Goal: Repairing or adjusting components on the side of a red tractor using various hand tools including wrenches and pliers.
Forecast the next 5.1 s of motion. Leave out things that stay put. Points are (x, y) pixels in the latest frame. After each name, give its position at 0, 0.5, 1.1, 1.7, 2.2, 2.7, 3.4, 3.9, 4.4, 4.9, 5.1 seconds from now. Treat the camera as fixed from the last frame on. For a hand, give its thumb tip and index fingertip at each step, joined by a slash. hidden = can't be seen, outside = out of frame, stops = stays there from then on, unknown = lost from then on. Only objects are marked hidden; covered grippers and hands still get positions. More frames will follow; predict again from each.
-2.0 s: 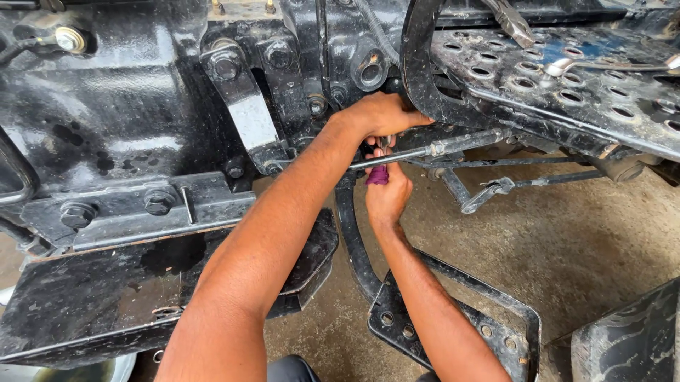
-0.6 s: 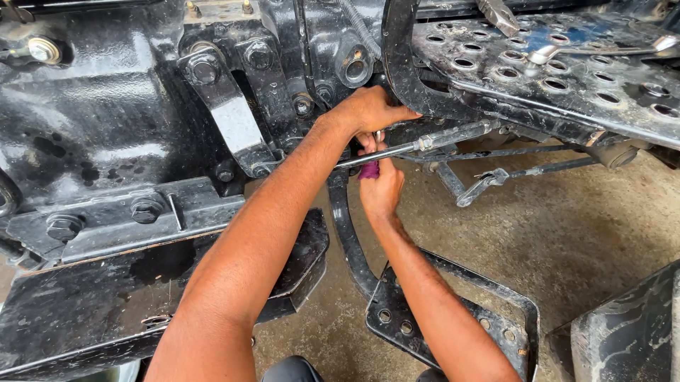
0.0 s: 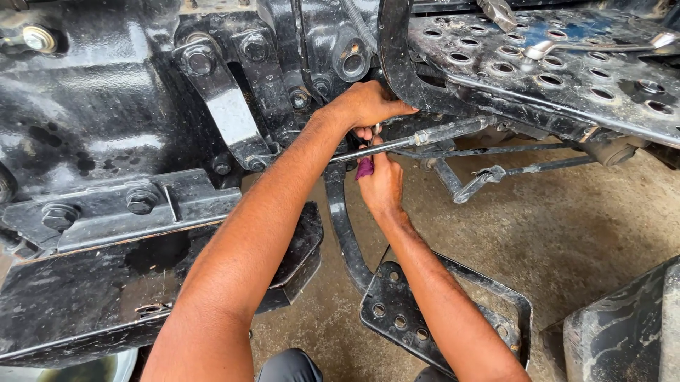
silver double open-ended wrench: (377, 139) (375, 138) (375, 145) (373, 140) (371, 139) (429, 152) (464, 145) stops
left hand: (416, 110)/(388, 117) (414, 110)/(385, 118) (415, 118)/(383, 133) (413, 116)/(385, 131) (410, 108)/(386, 126) (406, 96)/(393, 95) (442, 130)/(443, 128) (464, 101)/(458, 102) (462, 101)/(459, 100) (452, 100)/(443, 98) (451, 98)/(442, 95)
right hand: (363, 150)/(370, 136) (365, 151)/(370, 138) (375, 149)/(361, 164) (375, 145)/(362, 163) (366, 152)/(363, 147) (425, 163)/(420, 161) (459, 150)/(456, 152) stops

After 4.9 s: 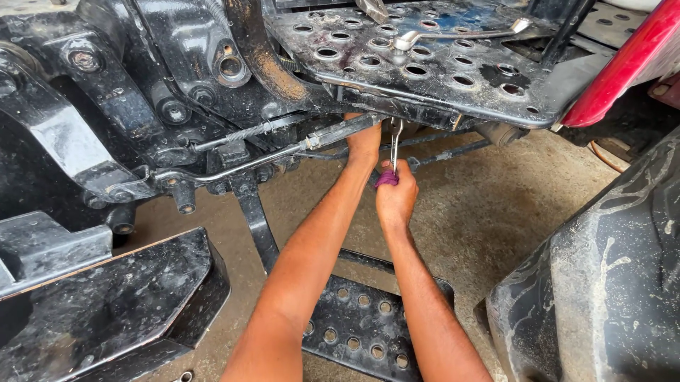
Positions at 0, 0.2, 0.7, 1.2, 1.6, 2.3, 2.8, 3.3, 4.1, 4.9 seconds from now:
silver double open-ended wrench: (394, 155) (391, 156) (387, 152) (385, 139) (397, 132) (396, 136) (396, 132) (387, 133) (391, 139) (384, 156)
left hand: (375, 111)/(367, 109) (373, 110)/(365, 106) (360, 114)/(359, 111) (364, 115)/(367, 111) (364, 115)/(367, 112) (373, 117)/(372, 113) (370, 124)/(372, 126) (372, 122)/(374, 126) (359, 127)/(360, 132) (368, 125)/(371, 122)
right hand: (390, 165)/(386, 165) (388, 166)/(383, 164) (382, 156)/(380, 163) (380, 139)/(377, 147) (395, 140)/(386, 139) (392, 140)/(389, 142) (392, 134)/(392, 134) (384, 132)/(381, 132) (394, 143)/(384, 167) (385, 168)/(376, 168)

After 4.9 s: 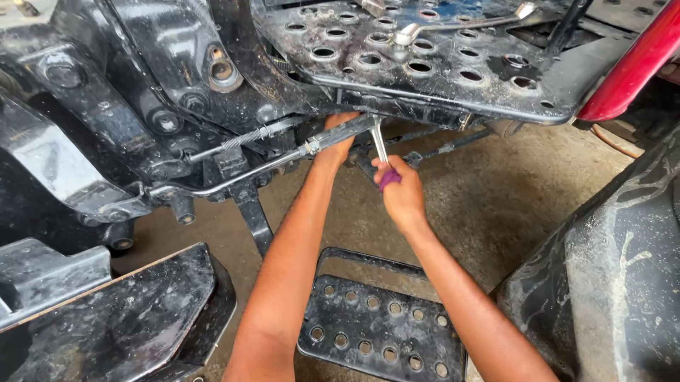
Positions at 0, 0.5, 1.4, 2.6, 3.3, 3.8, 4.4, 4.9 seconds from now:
silver double open-ended wrench: (381, 152) (383, 135) (380, 130) (383, 127) (391, 131) (384, 154) (376, 181) (336, 201)
left hand: (363, 118)/(366, 115) (365, 115)/(367, 112) (357, 117)/(359, 112) (349, 117)/(348, 112) (349, 118)/(350, 115) (357, 114)/(357, 103) (351, 115)/(354, 109) (328, 134)/(335, 135)
right hand: (384, 165)/(374, 165) (379, 144)/(371, 140) (374, 129)/(365, 135) (372, 123)/(370, 144) (374, 127)/(368, 142) (373, 124)/(370, 143) (366, 170)/(359, 181) (326, 180)/(322, 190)

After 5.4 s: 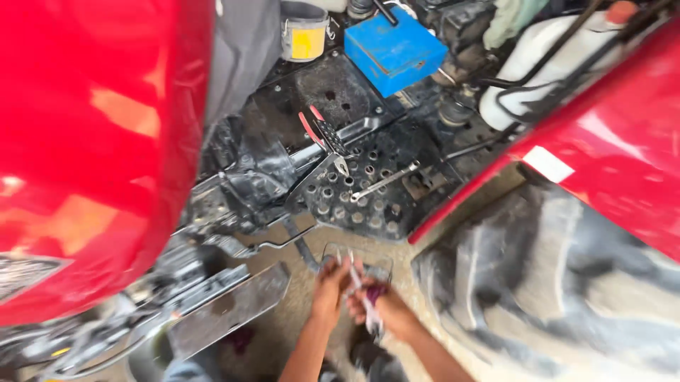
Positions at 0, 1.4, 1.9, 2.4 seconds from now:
silver double open-ended wrench: (362, 294) (364, 210) stops
black hex key set: (330, 136) (314, 212) (314, 210) (309, 194)
left hand: (346, 262)/(349, 265) (315, 206)/(305, 211) (315, 203)/(309, 209) (307, 185)/(291, 186)
right hand: (360, 290)/(355, 292) (332, 218)/(332, 218) (328, 213)/(329, 214) (323, 200)/(320, 201)

